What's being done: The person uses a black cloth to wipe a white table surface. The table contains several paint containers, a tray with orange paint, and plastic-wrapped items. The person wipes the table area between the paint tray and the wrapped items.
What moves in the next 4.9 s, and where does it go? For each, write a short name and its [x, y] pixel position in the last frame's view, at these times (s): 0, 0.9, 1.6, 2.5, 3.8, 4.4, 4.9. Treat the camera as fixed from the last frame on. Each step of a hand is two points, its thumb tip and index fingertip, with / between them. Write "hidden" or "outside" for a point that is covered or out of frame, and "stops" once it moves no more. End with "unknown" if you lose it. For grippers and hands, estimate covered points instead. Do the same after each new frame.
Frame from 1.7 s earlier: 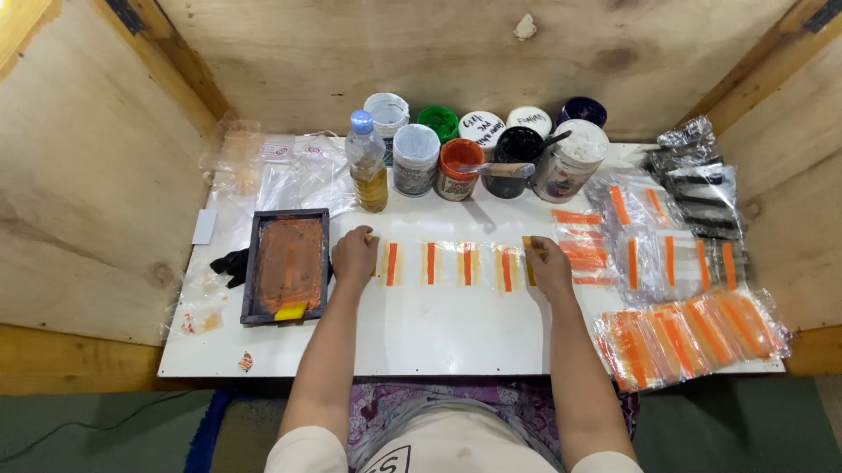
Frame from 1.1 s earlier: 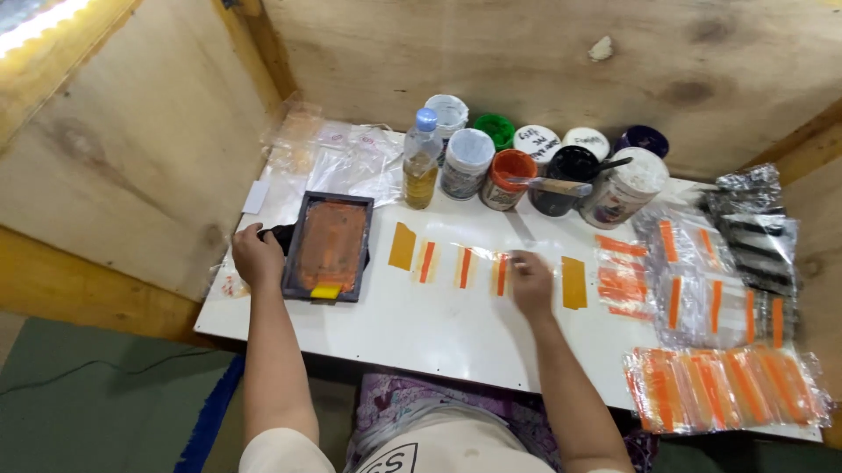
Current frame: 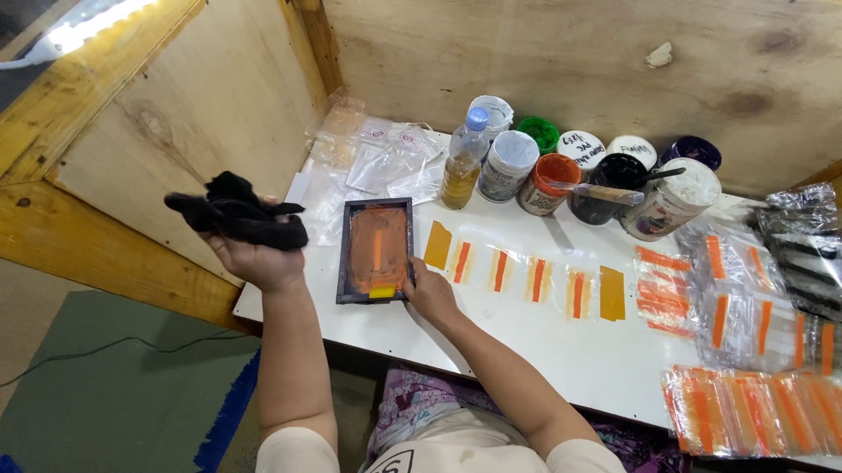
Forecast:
black cloth: [239, 217] [502, 305] [542, 338] [538, 324] [543, 339] [598, 395] [570, 371]
left hand: [216, 214]/[208, 204] [453, 262]/[457, 267] [539, 335]/[539, 311] [546, 307]/[540, 312] [567, 319]/[566, 315] [607, 388]/[614, 361] [562, 325]/[564, 317]
right hand: [405, 282]/[409, 261] [558, 323]/[556, 322] [563, 308]/[561, 326] [547, 318]/[548, 309] [567, 328]/[567, 333] [628, 329]/[623, 324] [598, 316]/[580, 309]

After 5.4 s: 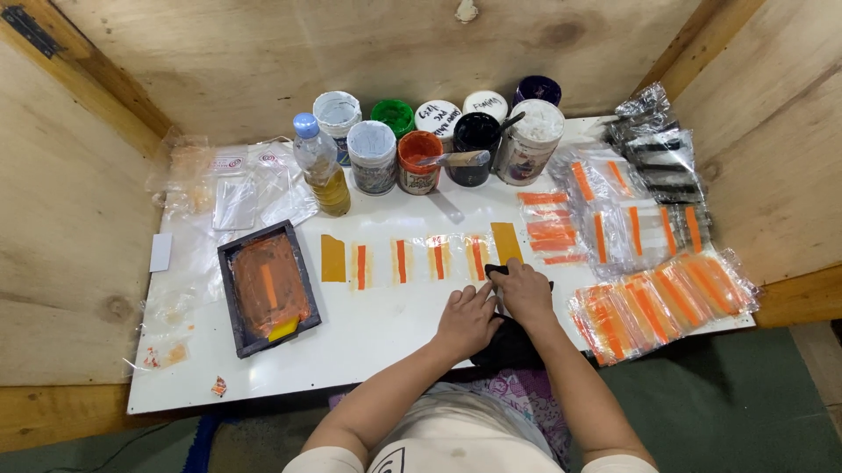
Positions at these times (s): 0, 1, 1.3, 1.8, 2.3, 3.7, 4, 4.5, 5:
black cloth: [508, 342] [519, 331] [516, 335] [517, 333] [528, 315] [521, 308] [521, 309] [518, 314] [517, 316]
right hand: [509, 279]/[492, 280] [507, 261]/[493, 258] [502, 271]/[490, 269] [498, 245]/[486, 243] [512, 239]/[501, 235] [495, 241]/[491, 226] [491, 236]/[487, 231] [490, 240]/[479, 234] [490, 246]/[477, 238]

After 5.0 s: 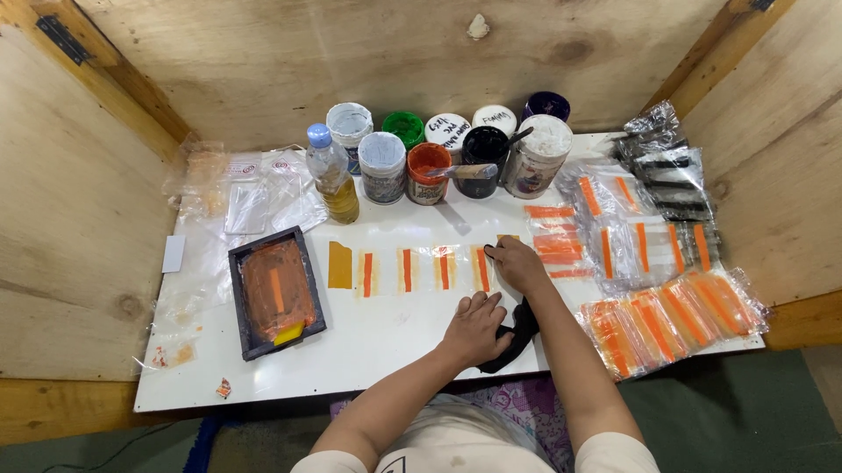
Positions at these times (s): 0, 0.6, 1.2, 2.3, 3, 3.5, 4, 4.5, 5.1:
black cloth: [522, 330] [523, 336] [521, 340] [520, 348] [526, 348] [527, 347] [519, 346] [513, 342] [503, 339]
left hand: [510, 337]/[498, 319] [512, 339]/[501, 316] [510, 339]/[501, 317] [511, 339]/[500, 319] [513, 337]/[501, 324] [512, 335]/[501, 326] [502, 325]/[493, 313] [499, 331]/[488, 319] [482, 309]/[478, 291]
right hand: [496, 258]/[484, 250] [497, 268]/[483, 261] [498, 273]/[488, 271] [500, 279]/[492, 275] [510, 283]/[500, 284] [513, 293]/[504, 293] [515, 271]/[506, 265] [498, 258]/[486, 253] [478, 277]/[482, 280]

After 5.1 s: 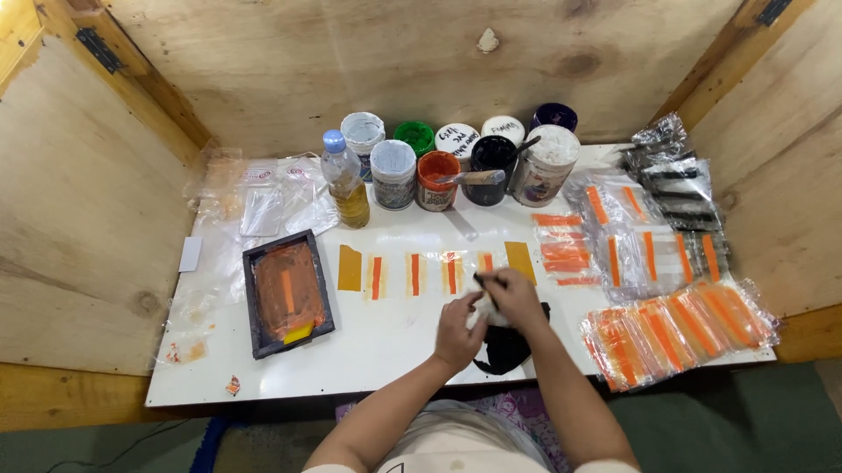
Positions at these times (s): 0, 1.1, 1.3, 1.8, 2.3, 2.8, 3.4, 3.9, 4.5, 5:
black cloth: [507, 344] [483, 341] [481, 337] [481, 335] [481, 344] [489, 323] [492, 326] [493, 326] [485, 327] [473, 324]
left hand: [485, 313]/[482, 296] [473, 310]/[476, 296] [472, 316]/[471, 311] [478, 296]/[480, 293] [465, 289]/[470, 286] [463, 293]/[478, 289] [465, 309]/[477, 303] [468, 304]/[479, 300] [473, 293]/[478, 293] [472, 284]/[473, 288]
right hand: [483, 281]/[486, 285] [468, 316]/[468, 304] [478, 308]/[472, 298] [478, 300]/[469, 299] [468, 322]/[464, 322] [511, 304]/[504, 297] [518, 291]/[501, 286] [519, 293]/[500, 288] [504, 306]/[496, 307] [468, 335]/[480, 320]

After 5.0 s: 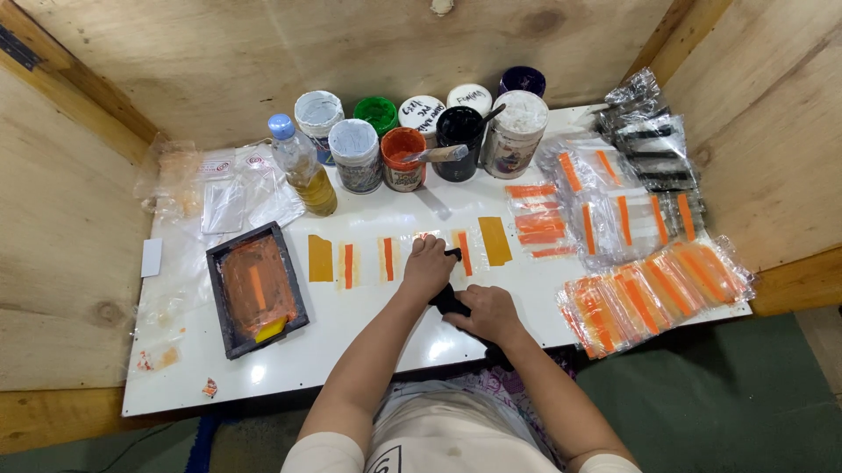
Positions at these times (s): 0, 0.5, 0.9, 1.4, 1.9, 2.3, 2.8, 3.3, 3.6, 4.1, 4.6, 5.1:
black cloth: [451, 302] [445, 295] [443, 292] [443, 286] [444, 297] [442, 299] [447, 301] [480, 312] [485, 262] [450, 298] [443, 323] [436, 321]
left hand: [447, 262]/[449, 265] [444, 256]/[448, 259] [444, 250]/[450, 254] [443, 239]/[450, 241] [443, 254]/[449, 256] [439, 257]/[447, 262] [440, 270]/[453, 274] [448, 300]/[451, 303] [443, 252]/[450, 248] [346, 267]/[360, 258] [399, 296]/[399, 282] [411, 303]/[418, 284]
right hand: [446, 313]/[457, 298] [449, 306]/[456, 298] [448, 304]/[454, 297] [448, 299]/[453, 292] [452, 309]/[462, 311] [453, 310]/[463, 311] [457, 307]/[460, 302] [510, 315]/[511, 310] [530, 269]/[524, 262] [540, 332]/[545, 325] [495, 292]/[506, 287] [463, 296]/[447, 289]

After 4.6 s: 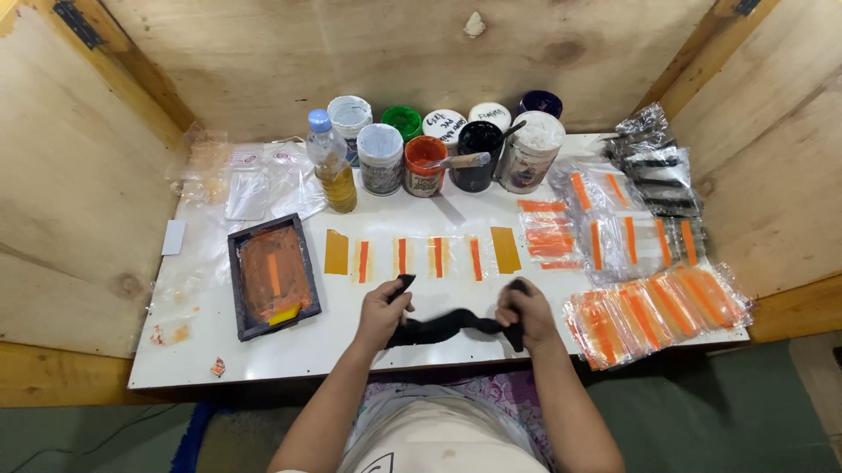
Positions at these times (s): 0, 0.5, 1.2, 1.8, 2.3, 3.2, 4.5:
black cloth: [450, 325] [443, 323] [441, 325] [442, 327] [443, 317] [439, 306] [437, 298]
left hand: [409, 294]/[410, 281] [419, 303]/[427, 286] [424, 293]/[427, 282] [422, 305]/[430, 290] [420, 301]/[427, 287] [416, 293]/[424, 280] [415, 285]/[420, 278]
right hand: [503, 298]/[513, 294] [471, 300]/[455, 293] [465, 297]/[457, 290] [466, 300]/[452, 292] [466, 297]/[452, 295] [466, 285]/[452, 284] [463, 277]/[447, 275]

